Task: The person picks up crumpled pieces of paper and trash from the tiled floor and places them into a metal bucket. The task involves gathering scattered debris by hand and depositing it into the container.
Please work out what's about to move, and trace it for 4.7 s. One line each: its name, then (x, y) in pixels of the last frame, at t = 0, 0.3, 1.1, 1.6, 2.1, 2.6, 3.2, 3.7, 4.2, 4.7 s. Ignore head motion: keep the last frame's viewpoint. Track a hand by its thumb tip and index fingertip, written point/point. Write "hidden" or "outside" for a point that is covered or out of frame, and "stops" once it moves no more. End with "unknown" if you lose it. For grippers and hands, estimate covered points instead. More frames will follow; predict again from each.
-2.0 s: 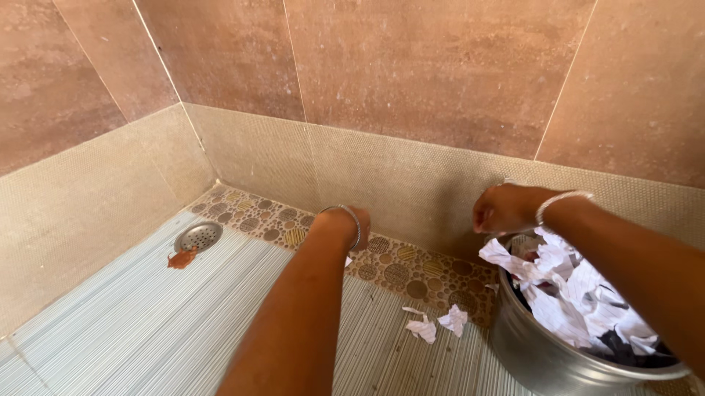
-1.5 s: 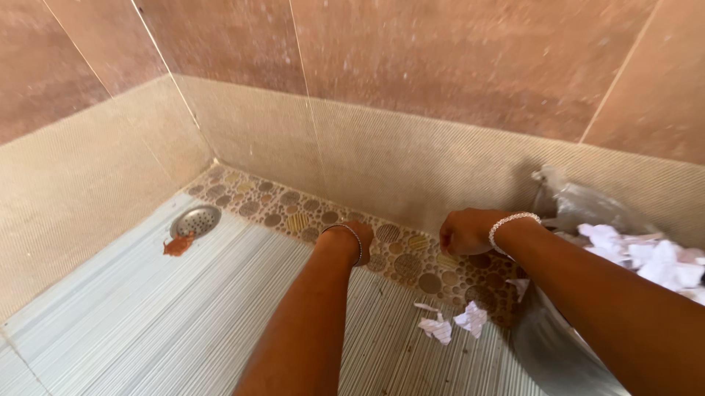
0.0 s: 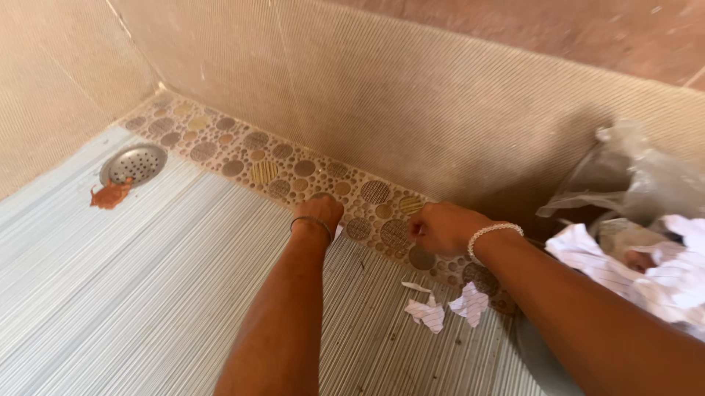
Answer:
white paper piece: (338, 232) (345, 233) (473, 195) (618, 221) (683, 246) (683, 246) hidden hidden hidden hidden
small crumpled white paper: (425, 314) (425, 314) (425, 314) (425, 314) (425, 314) (425, 314) (425, 314) (425, 314) (425, 314) (422, 291)
left hand: (321, 231)/(325, 221) (334, 238)/(335, 218) (467, 205)/(459, 196) (348, 235)/(357, 242) (338, 252)/(336, 255) (336, 251)/(334, 249) (373, 277)/(371, 272) (405, 302)/(402, 295) (409, 306)/(406, 297) (402, 300)/(399, 289)
right hand: (429, 242)/(418, 240) (433, 234)/(427, 230) (511, 192)/(527, 194) (680, 202)/(669, 209) outside (628, 198)/(611, 189) (481, 270)/(473, 270) (468, 261)/(456, 255) (455, 251)/(456, 245) (460, 254)/(455, 249)

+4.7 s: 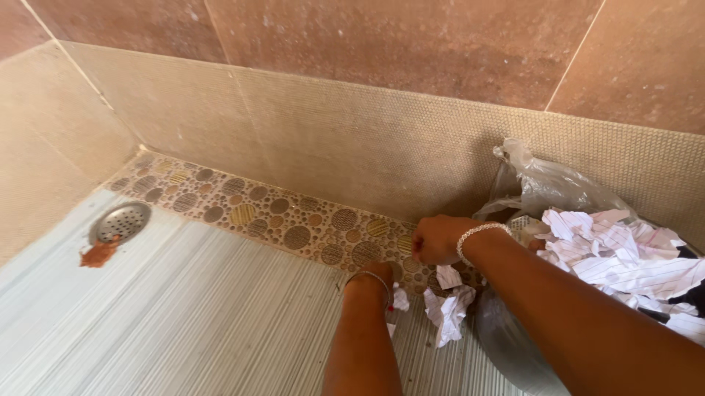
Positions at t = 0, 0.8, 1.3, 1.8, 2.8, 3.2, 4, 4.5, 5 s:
small crumpled white paper: (400, 298) (444, 220) (601, 216) (610, 222) hidden hidden hidden hidden hidden
thin white paper strip: hidden (422, 219) (387, 225) (380, 239) hidden hidden hidden hidden hidden
crumpled white paper: (434, 306) (434, 306) (434, 306) (434, 306) (434, 306) (434, 306) (440, 292) (448, 196) (494, 171)
left hand: (382, 309)/(379, 299) (410, 229)/(407, 226) (378, 243)/(372, 241) (359, 263)/(356, 254) (398, 288)/(396, 281) (411, 300)/(411, 294) (415, 287)/(417, 281) (427, 195)/(425, 185) (446, 166)/(449, 149)
right hand: (420, 260)/(418, 256) (455, 208)/(454, 204) (614, 188)/(600, 194) (610, 173)/(597, 175) (469, 216)/(449, 216) (452, 218)/(439, 218) (460, 223)/(451, 223) (466, 220)/(454, 180) (508, 185)/(503, 192)

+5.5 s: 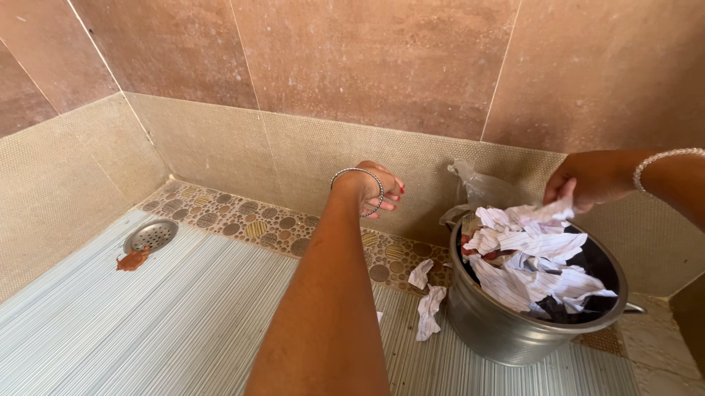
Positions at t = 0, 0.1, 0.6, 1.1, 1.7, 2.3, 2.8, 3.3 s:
left hand: (397, 189)/(402, 191) (394, 192)/(401, 194) (392, 221)/(391, 222) (373, 247)/(372, 239) (399, 276)/(397, 263) (416, 295)/(414, 276) (387, 290)/(383, 267) (389, 299)/(385, 281)
right hand: (574, 212)/(548, 210) (586, 200)/(556, 208) (483, 195)/(477, 200) (423, 217)/(416, 221) (407, 237)/(401, 235) (405, 235)/(400, 238) (401, 234)/(399, 235) (402, 242)/(397, 243)

